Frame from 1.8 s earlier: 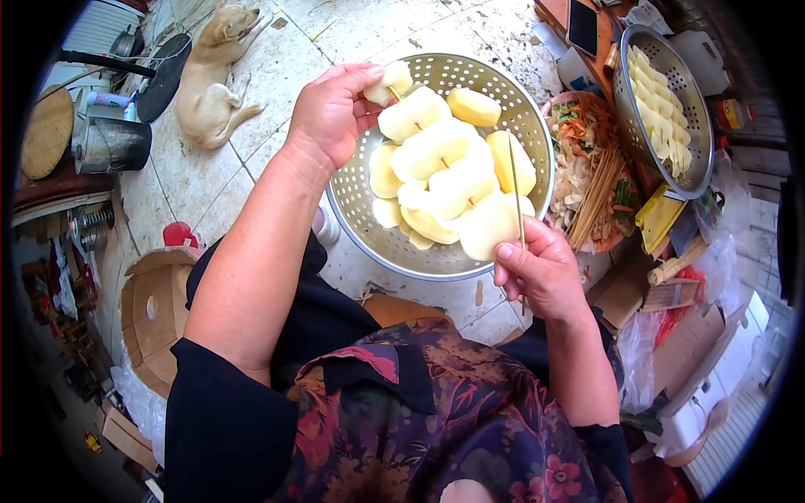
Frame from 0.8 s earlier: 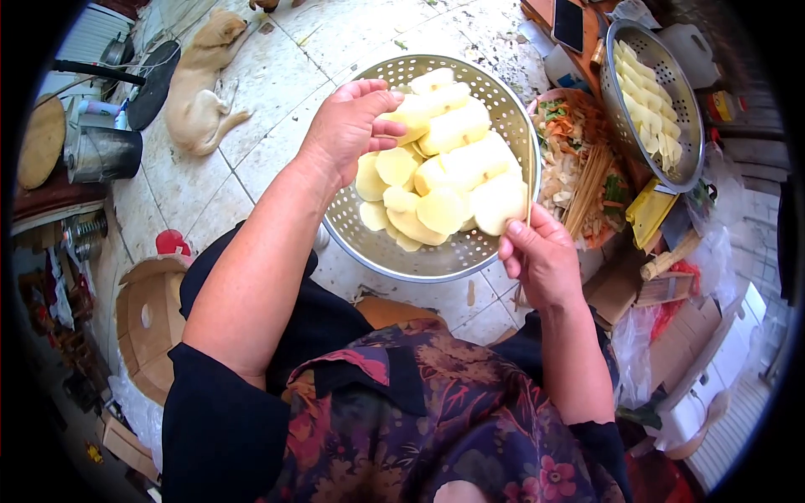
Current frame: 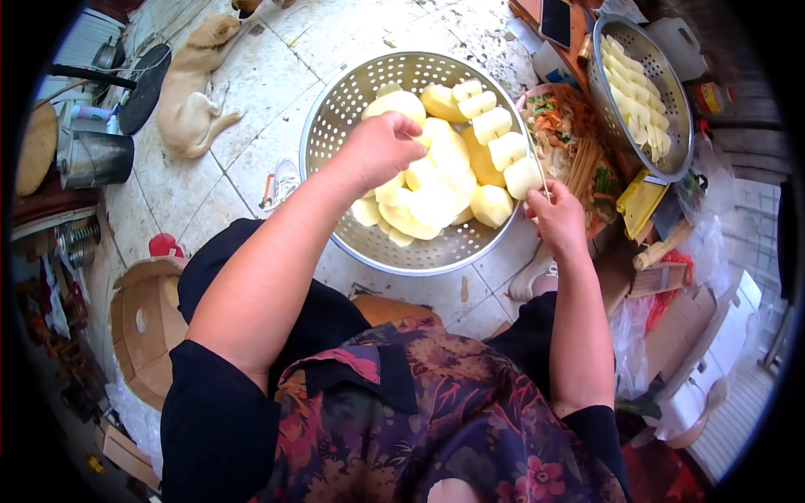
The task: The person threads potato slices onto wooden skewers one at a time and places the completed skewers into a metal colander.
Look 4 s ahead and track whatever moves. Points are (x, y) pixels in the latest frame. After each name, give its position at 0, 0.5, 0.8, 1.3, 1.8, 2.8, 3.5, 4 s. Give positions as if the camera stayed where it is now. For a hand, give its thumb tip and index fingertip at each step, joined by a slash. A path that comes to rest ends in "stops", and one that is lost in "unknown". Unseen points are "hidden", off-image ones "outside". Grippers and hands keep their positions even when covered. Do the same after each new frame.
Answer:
wooden skewer: (538, 170) (496, 177) (501, 188) (476, 189) (474, 189) (465, 192) (457, 160) (471, 147)
potato slice: hidden hidden (456, 125) (432, 116) (430, 116) (438, 134) (439, 118) (491, 195)
left hand: (422, 146)/(416, 135) (442, 158)/(424, 157) (448, 121)/(442, 116) (424, 115)/(427, 103) (421, 114)/(429, 103) (428, 110)/(428, 106) (433, 102)/(427, 96) (477, 162)/(469, 167)
right hand: (532, 193)/(530, 191) (520, 225)/(514, 214) (521, 229)/(508, 222) (496, 227)/(485, 222) (493, 228)/(483, 220) (478, 228)/(471, 217) (484, 220)/(479, 220) (497, 213)/(495, 210)

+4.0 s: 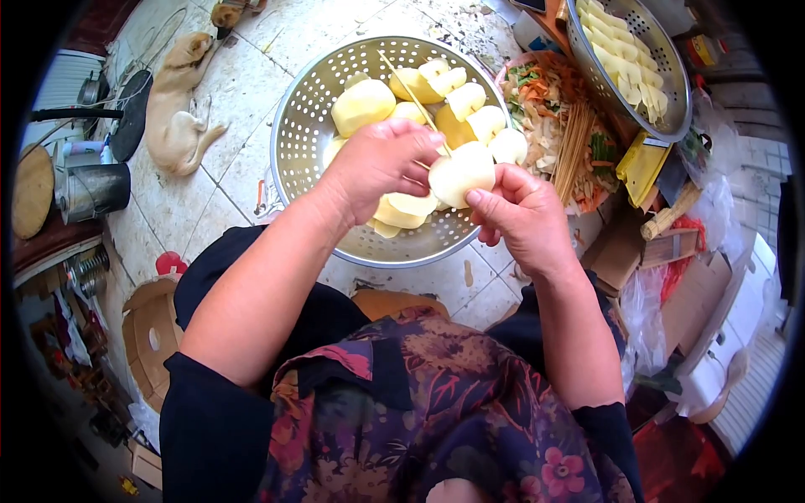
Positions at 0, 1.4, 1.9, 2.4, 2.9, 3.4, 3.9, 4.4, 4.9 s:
wooden skewer: (433, 127) (404, 150) (405, 145) (411, 142) (409, 144) (423, 139) (462, 121) (464, 116) (455, 125)
potato slice: (462, 175) (458, 205) (461, 201) (463, 196) (461, 201) (463, 191) (487, 169) (489, 170) (485, 176)
potato slice: hidden (319, 68) (321, 69) (353, 82) (355, 86) (426, 143) (464, 121) (466, 120) (455, 129)
left hand: (441, 142)/(437, 148) (307, 56)/(312, 48) (312, 59)/(314, 49) (333, 64)/(346, 63) (341, 64)/(347, 63) (413, 111)/(416, 116) (340, 137)/(332, 129) (344, 170)/(334, 141) (340, 169)/(337, 144)
right hand: (470, 194)/(469, 191) (471, 221)/(470, 219) (475, 221)/(475, 219) (475, 218)/(476, 215) (475, 223)/(469, 215) (472, 212)/(474, 213) (499, 184)/(495, 182) (503, 184)/(498, 182) (497, 190)/(494, 192)

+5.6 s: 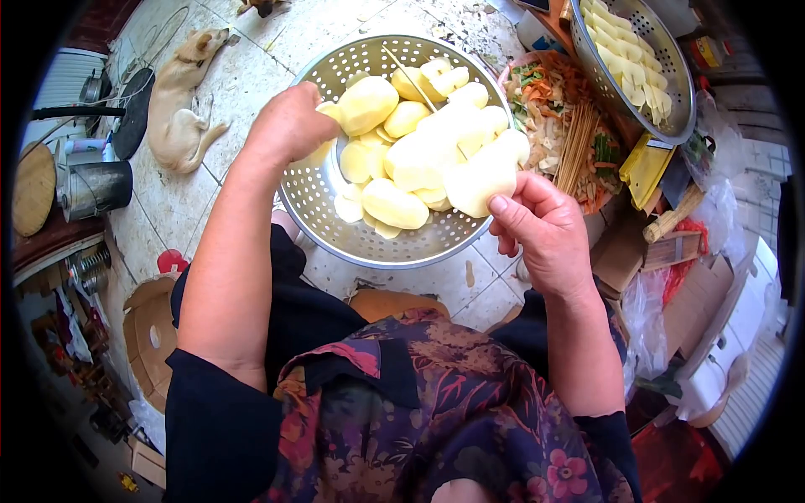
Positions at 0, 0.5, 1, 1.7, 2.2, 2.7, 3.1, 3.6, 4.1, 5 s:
wooden skewer: (450, 130) (459, 128) (453, 130) (409, 151) (420, 142) (414, 144) (422, 138) (431, 137) (441, 137) (423, 141)
potato slice: (481, 184) (489, 182) (486, 185) (465, 206) (472, 199) (465, 202) (463, 193) (471, 193) (480, 194) (467, 199)
potato slice: (449, 136) (456, 133) (453, 135) (426, 165) (437, 159) (429, 161) (432, 151) (440, 150) (449, 149) (435, 157)
potato slice: (322, 130) (412, 161) hidden hidden hidden hidden hidden hidden hidden hidden
potato slice: hidden hidden hidden (324, 73) (360, 77) (357, 81) (400, 115) (408, 112) (417, 109) (402, 117)
potato slice: hidden hidden hidden hidden hidden hidden hidden hidden (381, 103) (336, 68)
left hand: (325, 133)/(316, 117) (412, 165)/(402, 144) (396, 154)/(397, 140) (315, 56)/(319, 48) (339, 61)/(347, 56) (336, 59)/(347, 57) (390, 89)/(395, 95) (404, 128)/(393, 125) (380, 95)/(377, 93) (320, 57)/(323, 50)
right hand: (495, 197)/(493, 204) (503, 197)/(501, 203) (500, 200)/(498, 206) (482, 225)/(478, 224) (485, 218)/(484, 216) (479, 222)/(477, 219) (475, 212)/(475, 214) unknown

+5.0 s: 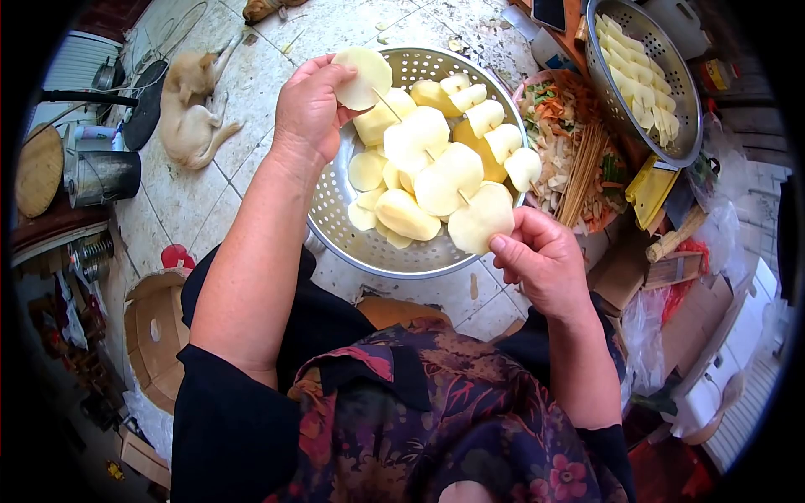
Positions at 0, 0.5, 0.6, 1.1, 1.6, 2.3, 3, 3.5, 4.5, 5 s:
wooden skewer: (444, 157) (435, 158) (430, 159) (436, 159) (446, 151) (455, 150) (462, 155) (457, 163) (417, 172) (416, 173)
potato slice: (483, 215) (476, 217) (471, 219) (473, 221) (477, 211) (479, 205) (489, 200) (487, 207) (462, 230) (460, 233)
potato slice: (454, 173) (446, 177) (443, 179) (446, 180) (453, 167) (456, 161) (466, 159) (461, 166) (431, 186) (430, 188)
potato slice: (425, 132) (417, 136) (412, 138) (421, 139) (433, 129) (437, 124) (447, 119) (443, 126) (401, 152) (401, 154)
potato slice: (361, 78) (383, 94) (379, 95) (399, 107) (417, 98) (417, 95) (431, 91) (426, 100) (381, 120) (384, 121)
small potato slice: hidden hidden hidden hidden hidden hidden hidden hidden (339, 94) (356, 114)
left hand: (347, 66)/(348, 58) (367, 76)/(376, 75) (363, 75)/(371, 73) (388, 86)/(394, 89) (421, 111)/(412, 93) (441, 125)/(430, 103) (369, 209)/(363, 206) (366, 256)/(362, 243) (332, 89)/(341, 79) (354, 105)/(361, 96)

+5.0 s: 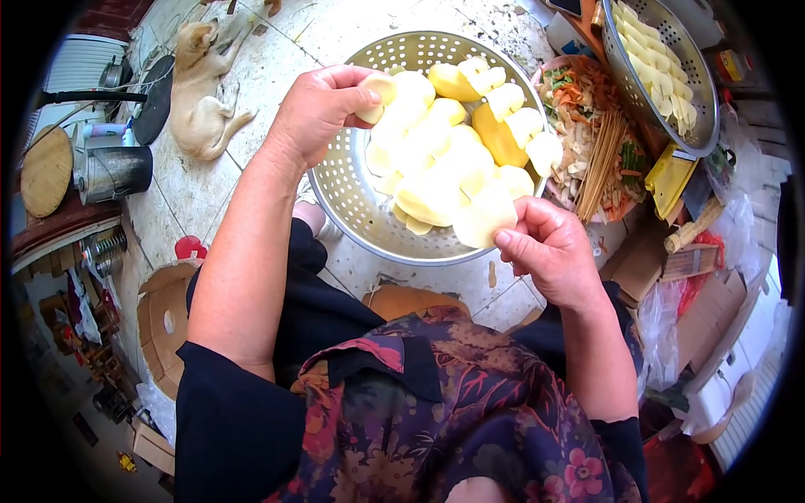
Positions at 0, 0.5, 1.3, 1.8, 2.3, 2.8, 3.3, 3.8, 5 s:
wooden skewer: (438, 156) (437, 156) (439, 155) (458, 127) (463, 128) (469, 130) (500, 118) (516, 100) (515, 97)
potato slice: (484, 218) (486, 217) (483, 213) (488, 189) (486, 188) (489, 189) (520, 174) (550, 136) (553, 134)
potato slice: (453, 171) (453, 171) (453, 171) (465, 143) (467, 142) (473, 145) (507, 128) (527, 111) (529, 110)
potato slice: (421, 136) (420, 138) (425, 140) (447, 108) (454, 109) (459, 109) (493, 96) (506, 91) (509, 91)
potato slice: (404, 102) (402, 104) (408, 116) (428, 81) (438, 80) (446, 80) (478, 72) (487, 73) (491, 73)
small potato slice: (374, 97) (374, 89) (399, 93) (419, 64) (427, 58) (436, 57) (466, 55) (470, 60) (472, 59)
left hand: (371, 88)/(378, 79) (366, 73)/(380, 67) (389, 85)/(396, 92) (438, 100)/(449, 93) (445, 98)/(450, 88) (472, 115)/(467, 88) (462, 109)/(441, 99) (434, 118)/(422, 105) (449, 160)/(448, 144)
right hand: (497, 234)/(497, 231) (497, 235)/(497, 230) (493, 232)/(493, 229) (498, 209)/(494, 207) (496, 216)/(492, 212) (495, 216)/(490, 213) (529, 189)/(526, 189) (563, 151)/(563, 151) (604, 196)/(603, 200)

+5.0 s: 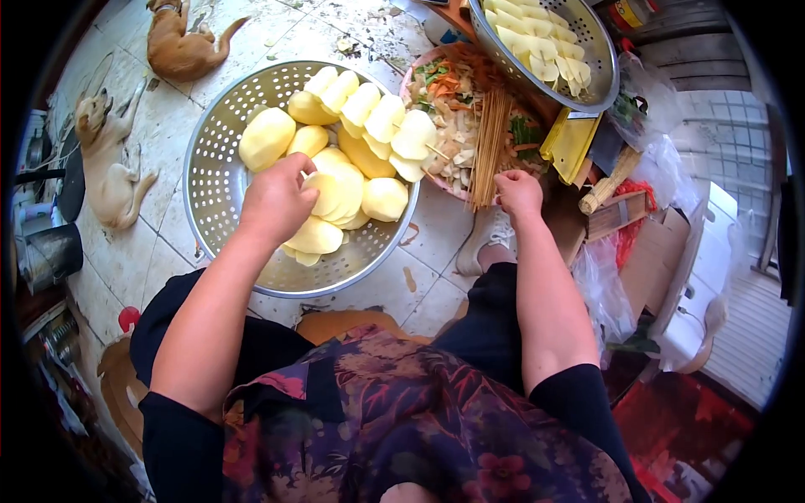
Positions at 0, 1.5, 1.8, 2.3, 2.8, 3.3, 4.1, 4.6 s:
few wooden skewers: hidden (376, 177) (382, 183) (371, 185) (376, 184) (374, 186) (380, 179) (403, 166)
potato slice: (320, 192) (294, 136) (258, 130) (245, 123) (257, 126) (271, 130) (284, 132) (371, 186)
left hand: (312, 189)/(309, 174) (285, 124)/(291, 111) (251, 121)/(255, 107) (235, 115)/(239, 105) (241, 118)/(250, 110) (247, 118)/(255, 108) (265, 116)/(275, 110) (316, 143)/(321, 147)
right hand: (498, 178)/(498, 181) (405, 233)/(409, 230) (385, 234)/(393, 228) (371, 236)/(379, 231) (375, 236)/(382, 229) (366, 240)/(372, 229) (358, 223)/(364, 215) (373, 203)/(374, 187)

